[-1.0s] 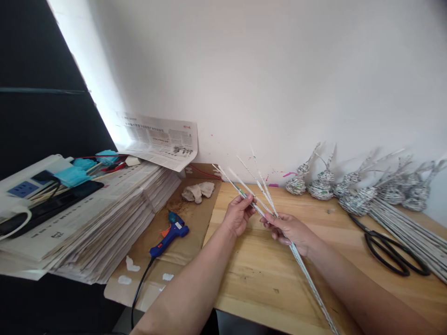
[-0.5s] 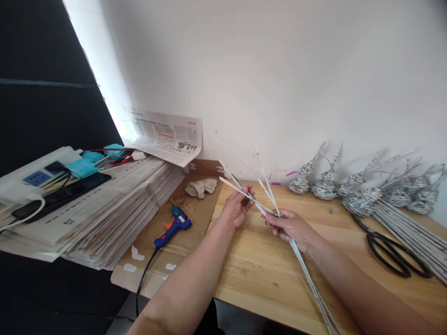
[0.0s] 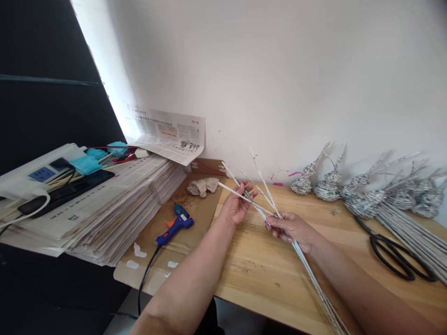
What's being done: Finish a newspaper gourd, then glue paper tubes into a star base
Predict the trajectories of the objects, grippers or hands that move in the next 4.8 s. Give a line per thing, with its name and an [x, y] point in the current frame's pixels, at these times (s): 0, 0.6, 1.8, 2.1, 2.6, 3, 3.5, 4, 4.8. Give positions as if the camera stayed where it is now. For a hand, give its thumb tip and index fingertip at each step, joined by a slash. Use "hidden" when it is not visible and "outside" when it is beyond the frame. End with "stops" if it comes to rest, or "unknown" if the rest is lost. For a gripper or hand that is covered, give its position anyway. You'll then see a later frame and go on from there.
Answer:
long rolled newspaper tubes: [295, 244] [295, 243] [294, 246] [293, 249] [294, 249] [290, 249] [285, 243] [295, 252] [296, 249]
left hand: [245, 183]/[246, 182] [232, 179]/[240, 179] [233, 182]/[239, 187] [233, 184]/[241, 189] [233, 182]/[240, 189] [256, 191]/[258, 191] [259, 192]/[255, 195] [249, 190]/[248, 193] [257, 190]/[253, 191]
right hand: [265, 219]/[268, 224] [266, 219]/[271, 225] [266, 221]/[266, 217] [262, 224]/[263, 225] [268, 207]/[265, 223] [268, 212]/[263, 204] [265, 214]/[264, 198] [267, 219]/[264, 210] [265, 216]/[268, 223]

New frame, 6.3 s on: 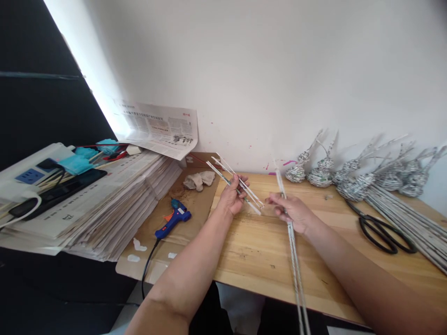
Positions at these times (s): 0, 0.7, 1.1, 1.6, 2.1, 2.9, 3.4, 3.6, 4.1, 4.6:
bundle of folded newspaper tubes: [235, 187] [236, 188] [236, 188] [236, 189] [235, 189] [238, 190] [238, 192] [238, 191] [242, 196] [234, 190]
left hand: [239, 172]/[240, 178] [239, 173]/[241, 178] [238, 172]/[240, 178] [239, 174]/[241, 179] [238, 172]/[240, 178] [240, 174]/[243, 180] [238, 173]/[242, 181] [240, 173]/[242, 182] [259, 185]/[253, 189] [246, 177]/[243, 180]
right hand: [270, 193]/[273, 199] [260, 204]/[265, 212] [259, 207]/[265, 211] [259, 210]/[266, 215] [258, 212]/[266, 213] [254, 215]/[258, 212] [252, 213]/[258, 217] [258, 201]/[256, 213] [261, 200]/[253, 201] [265, 201]/[266, 200]

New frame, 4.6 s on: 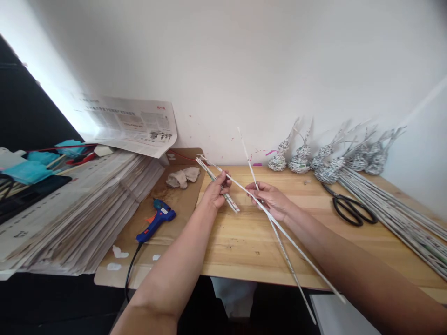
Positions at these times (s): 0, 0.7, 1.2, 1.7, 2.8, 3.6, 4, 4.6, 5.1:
bundle of folded newspaper tubes: [218, 184] [219, 186] [226, 189] [226, 187] [216, 183] [214, 182] [216, 182] stops
left hand: [228, 170]/[226, 173] [227, 172]/[226, 177] [237, 176]/[233, 181] [238, 175]/[238, 175] [226, 167]/[227, 171] [224, 167]/[226, 171] [227, 168]/[229, 170] [231, 170]/[233, 171] [234, 171]/[235, 173]
right hand: [247, 192]/[248, 190] [246, 196]/[247, 193] [245, 192]/[248, 194] [244, 190]/[249, 194] [241, 195]/[247, 204] [240, 197]/[246, 203] [238, 200]/[246, 207] [236, 202]/[245, 211] [236, 203]/[246, 212]

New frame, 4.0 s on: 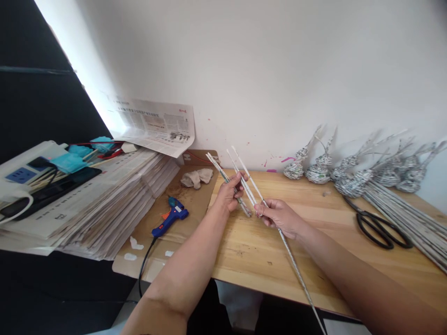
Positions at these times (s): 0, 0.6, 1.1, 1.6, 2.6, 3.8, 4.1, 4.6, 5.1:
long rolled newspaper tubes: [280, 232] [280, 233] [280, 233] [281, 235] [276, 234] [281, 238] [281, 238] [270, 233] [269, 232]
right hand: [253, 205]/[259, 214] [251, 207]/[258, 218] [251, 209]/[259, 219] [256, 204]/[257, 212] [253, 207]/[261, 210] [254, 208]/[256, 208] [255, 201]/[257, 208] [260, 196]/[253, 202] [255, 209]/[250, 206]

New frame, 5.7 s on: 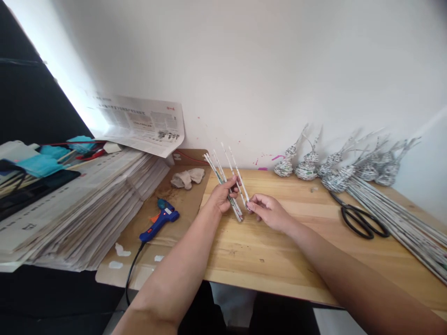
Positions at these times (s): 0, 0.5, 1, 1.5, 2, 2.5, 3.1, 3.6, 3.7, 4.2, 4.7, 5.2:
bundle of folded newspaper tubes: [225, 187] [228, 188] [228, 187] [227, 188] [223, 186] [223, 185] [222, 186] [222, 186] [222, 186] [224, 186] [228, 188] [233, 191]
left hand: [239, 175]/[239, 179] [245, 180]/[246, 181] [244, 178]/[245, 179] [243, 178]/[243, 180] [236, 173]/[234, 177] [233, 172]/[232, 177] [234, 173]/[232, 177] [234, 173]/[232, 177] [234, 173]/[232, 177] [236, 173]/[234, 178] [240, 174]/[242, 177] [249, 181]/[246, 185]

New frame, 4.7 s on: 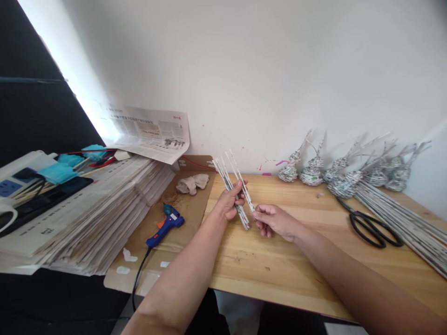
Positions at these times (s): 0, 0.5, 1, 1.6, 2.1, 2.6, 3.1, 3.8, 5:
bundle of folded newspaper tubes: [233, 194] [238, 197] [241, 198] [237, 190] [233, 188] [225, 186] [233, 191] [240, 194] [240, 193]
left hand: [244, 181]/[246, 183] [253, 187]/[250, 191] [254, 186]/[254, 190] [239, 180]/[243, 186] [235, 179]/[239, 184] [228, 175]/[234, 182] [235, 175]/[240, 187] [255, 188]/[248, 192] [253, 186]/[251, 188]
right hand: [249, 214]/[257, 220] [249, 207]/[254, 217] [252, 202]/[256, 215] [247, 216]/[254, 215] [248, 217]/[254, 218] [248, 212]/[253, 203] [251, 213]/[250, 221] [252, 208]/[256, 209] [251, 207]/[256, 211]

